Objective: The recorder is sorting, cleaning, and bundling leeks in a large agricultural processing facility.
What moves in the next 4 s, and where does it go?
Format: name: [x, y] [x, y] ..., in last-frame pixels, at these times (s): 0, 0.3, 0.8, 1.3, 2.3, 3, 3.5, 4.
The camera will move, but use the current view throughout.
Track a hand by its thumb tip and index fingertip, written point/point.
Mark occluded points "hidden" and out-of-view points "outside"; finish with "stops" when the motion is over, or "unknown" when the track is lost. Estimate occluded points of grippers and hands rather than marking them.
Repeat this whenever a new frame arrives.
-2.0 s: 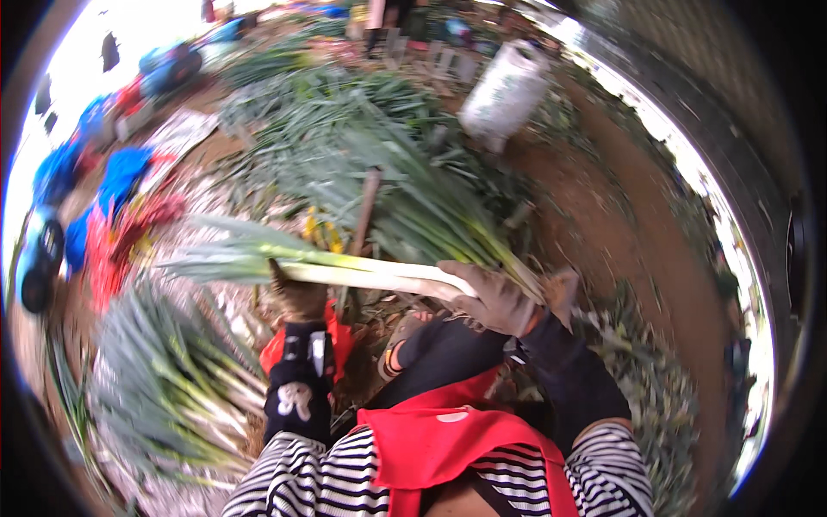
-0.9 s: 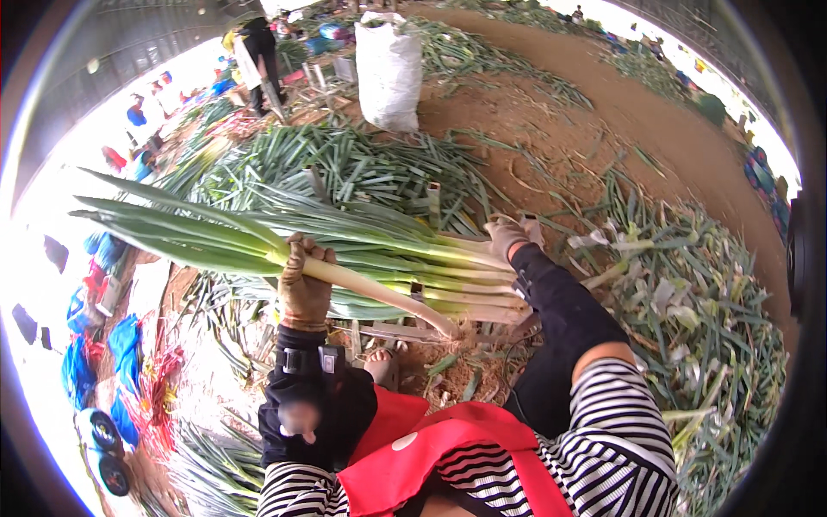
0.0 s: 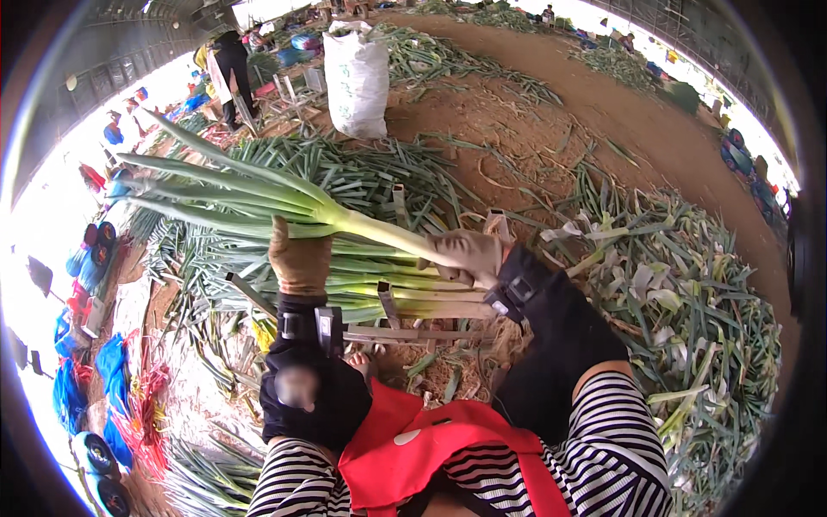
large leek with green leaves: [317, 212] [325, 245] [326, 247] [339, 230] [369, 252] hidden hidden hidden
left hand: [274, 215]/[296, 191] [272, 229]/[280, 225] [299, 241]/[308, 242] [305, 228]/[316, 228] [365, 286]/[367, 264] [370, 292]/[361, 255] [385, 287]/[378, 250] [237, 352]/[241, 345]
right hand: [429, 243]/[420, 252] [450, 275]/[449, 262] [478, 279]/[474, 255] [482, 257]/[481, 241] [491, 258]/[492, 249] [460, 292]/[461, 288] [477, 287]/[477, 284] [418, 241]/[419, 225]

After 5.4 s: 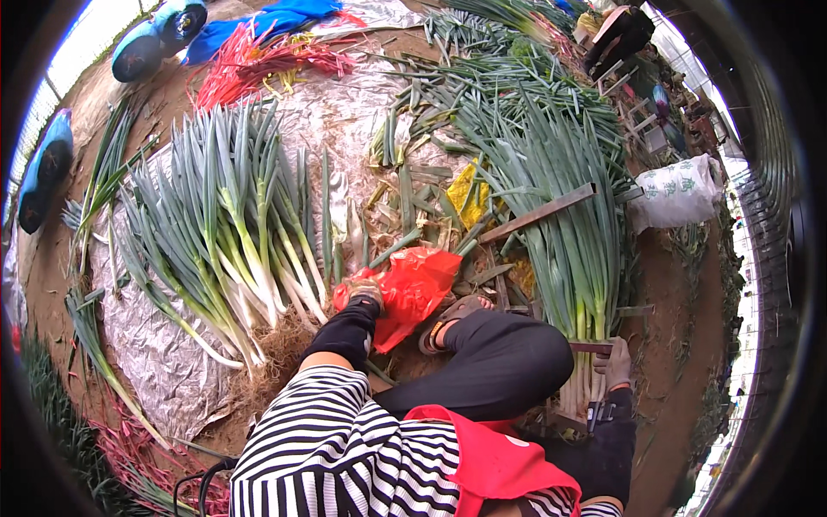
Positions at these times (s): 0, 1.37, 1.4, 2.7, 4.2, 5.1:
red plastic bag: [406, 291] [180, 388] stops
pair of curved leeks: [178, 314] [178, 314] [178, 314] [203, 290] [251, 354] [247, 380]
left hand: [386, 310]/[371, 274] [204, 372]/[195, 377] [206, 370]/[196, 374] [265, 316]/[263, 324] [431, 302]/[451, 291] [352, 290]/[395, 265]
right hand: [618, 336]/[609, 339] [625, 313]/[615, 319] [625, 312]/[615, 318] [651, 324]/[635, 335] [428, 295]/[433, 288] [449, 322]/[444, 273]

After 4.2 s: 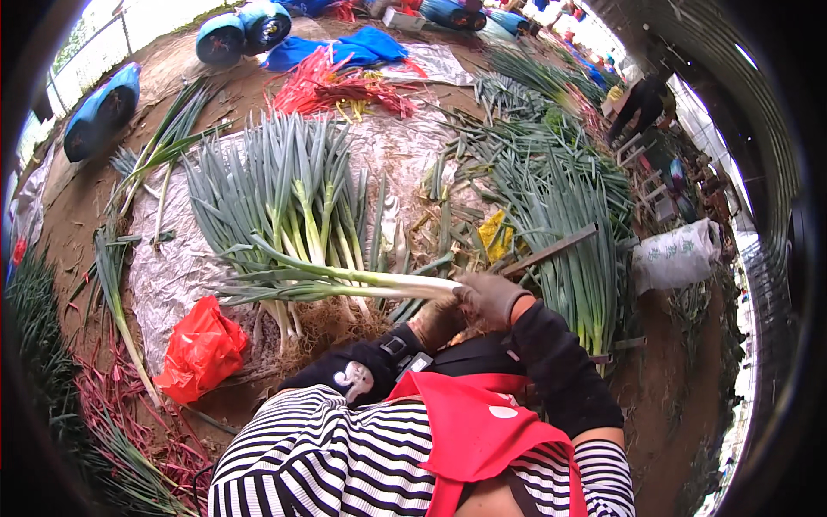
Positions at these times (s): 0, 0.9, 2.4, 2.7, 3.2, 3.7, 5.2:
pair of curved leeks: [339, 279] [371, 262] [646, 351] [664, 352] stops
left hand: [461, 293]/[476, 289] [400, 273]/[434, 263] [593, 248]/[581, 257] [605, 294]/[593, 285] [584, 336]/[585, 323] [581, 323]/[590, 313] [594, 264]/[611, 259]
right hand: [459, 287]/[461, 286] [478, 302]/[475, 268] [572, 402]/[576, 398] [567, 407]/[571, 403] [562, 409]/[562, 404] [571, 406]/[577, 400] [594, 405]/[601, 399]

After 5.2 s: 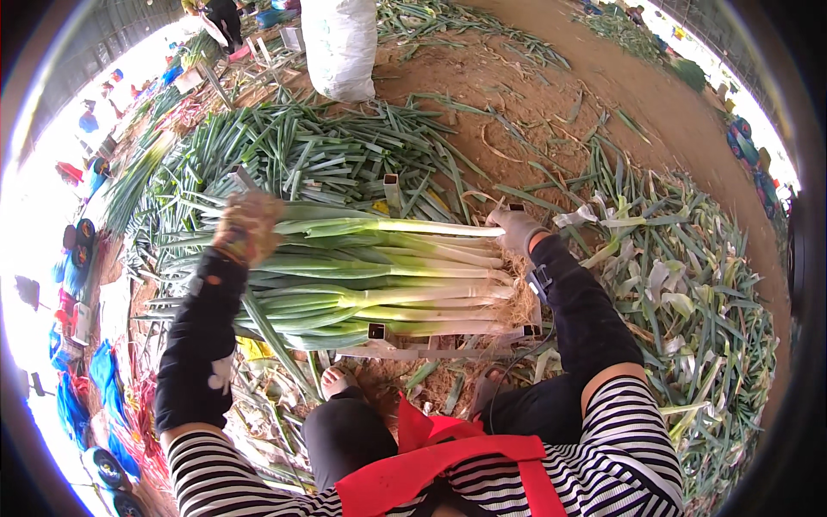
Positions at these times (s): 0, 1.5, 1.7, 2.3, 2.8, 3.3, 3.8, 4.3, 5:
pair of slender leeks: hidden hidden hidden hidden [270, 484] [272, 487] [264, 470] [275, 466] [226, 433]
left hand: [275, 238]/[272, 202] [366, 246]/[352, 226] [280, 230]/[264, 221] [266, 301]/[257, 285] [353, 469]/[352, 467] [303, 497]/[301, 499] [295, 463]/[307, 460] [318, 462]/[316, 472] [264, 429]/[263, 430]
right hand: [497, 237]/[492, 222] [399, 286]/[414, 248] [404, 285]/[417, 248] [415, 273]/[425, 239] [440, 244]/[445, 221] [446, 230]/[448, 206] [456, 226]/[460, 204] [454, 222]/[457, 201] [454, 235]/[451, 212]

